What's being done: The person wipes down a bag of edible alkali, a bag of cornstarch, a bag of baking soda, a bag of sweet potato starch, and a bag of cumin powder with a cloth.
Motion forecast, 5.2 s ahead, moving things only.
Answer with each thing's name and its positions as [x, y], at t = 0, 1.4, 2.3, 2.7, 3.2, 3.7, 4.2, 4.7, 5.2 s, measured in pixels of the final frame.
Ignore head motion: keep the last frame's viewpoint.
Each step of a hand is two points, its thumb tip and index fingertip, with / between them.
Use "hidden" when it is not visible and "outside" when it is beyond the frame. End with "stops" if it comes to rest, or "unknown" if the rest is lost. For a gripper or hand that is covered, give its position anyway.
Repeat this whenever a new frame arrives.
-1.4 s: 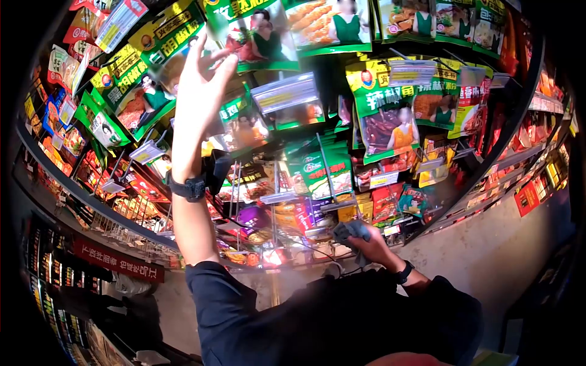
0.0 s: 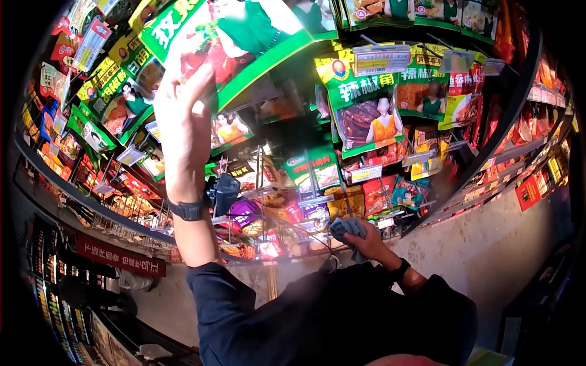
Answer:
green and yellow bag of cumin powder: [224, 32] [319, 216] [260, 275] [253, 288] [258, 275] [242, 282] [258, 283] [265, 280] [248, 292]
blue-grey cloth: [347, 231] [359, 242] [304, 294] [295, 301] [251, 303] [263, 289] [266, 279] [257, 296] [266, 301]
left hand: [206, 67]/[196, 39] [313, 243]/[316, 233] [242, 274]/[266, 276] [238, 283]/[262, 285] [249, 286]/[269, 279] [230, 282]/[255, 271] [257, 280]/[277, 270] [258, 288]/[278, 279] [247, 289]/[265, 279]
right hand: [345, 237]/[343, 223] [343, 243]/[347, 234] [289, 289]/[291, 282] [299, 305]/[300, 286] [254, 321]/[241, 306] [263, 300]/[253, 286] [270, 290]/[256, 274] [260, 311]/[246, 299] [264, 315]/[254, 301]

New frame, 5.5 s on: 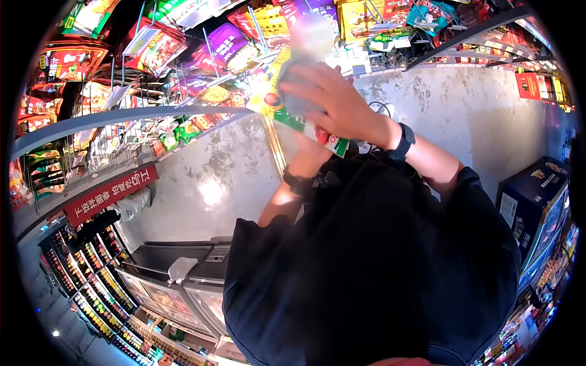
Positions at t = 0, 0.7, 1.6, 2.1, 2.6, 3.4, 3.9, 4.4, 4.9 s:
green and yellow bag of cumin powder: [298, 102] [294, 91] [289, 100] [298, 112] [315, 112] [312, 127] [316, 114] [308, 112] [327, 100]
blue-grey cloth: [300, 87] [302, 98] [313, 99] [316, 103] [327, 150] [357, 145] [379, 119] [363, 116] [318, 126]
left hand: [291, 101]/[313, 79] [292, 94]/[312, 68] [274, 108]/[300, 82] [305, 115]/[316, 89] [334, 118]/[343, 76] [312, 131]/[335, 97] [272, 119]/[308, 98] [278, 118]/[317, 101] [300, 118]/[326, 95]
right hand: [310, 114]/[287, 91] [307, 134]/[284, 107] [319, 118]/[300, 92] [321, 125]/[303, 97] [330, 180]/[313, 158] [350, 168]/[351, 146] [362, 129]/[363, 106] [361, 129]/[360, 101] [321, 152]/[312, 123]

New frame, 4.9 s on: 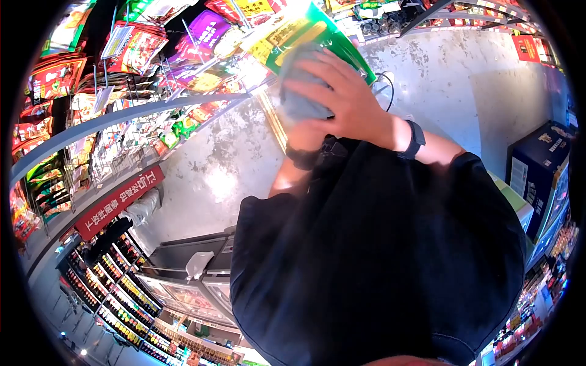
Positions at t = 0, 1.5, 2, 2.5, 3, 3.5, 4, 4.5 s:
green and yellow bag of cumin powder: [311, 57] hidden [276, 59] [280, 49] [291, 31] [277, 46] [285, 17] outside
blue-grey cloth: [304, 84] [304, 80] [303, 58] [301, 30] [276, 37] [292, 17] [284, 37] outside
right hand: [313, 113]/[295, 80] [307, 115]/[287, 87] [306, 88]/[292, 59] [302, 59]/[283, 29] [282, 81]/[253, 48] [293, 45]/[272, 11] [292, 68]/[266, 42] [304, 19]/outside

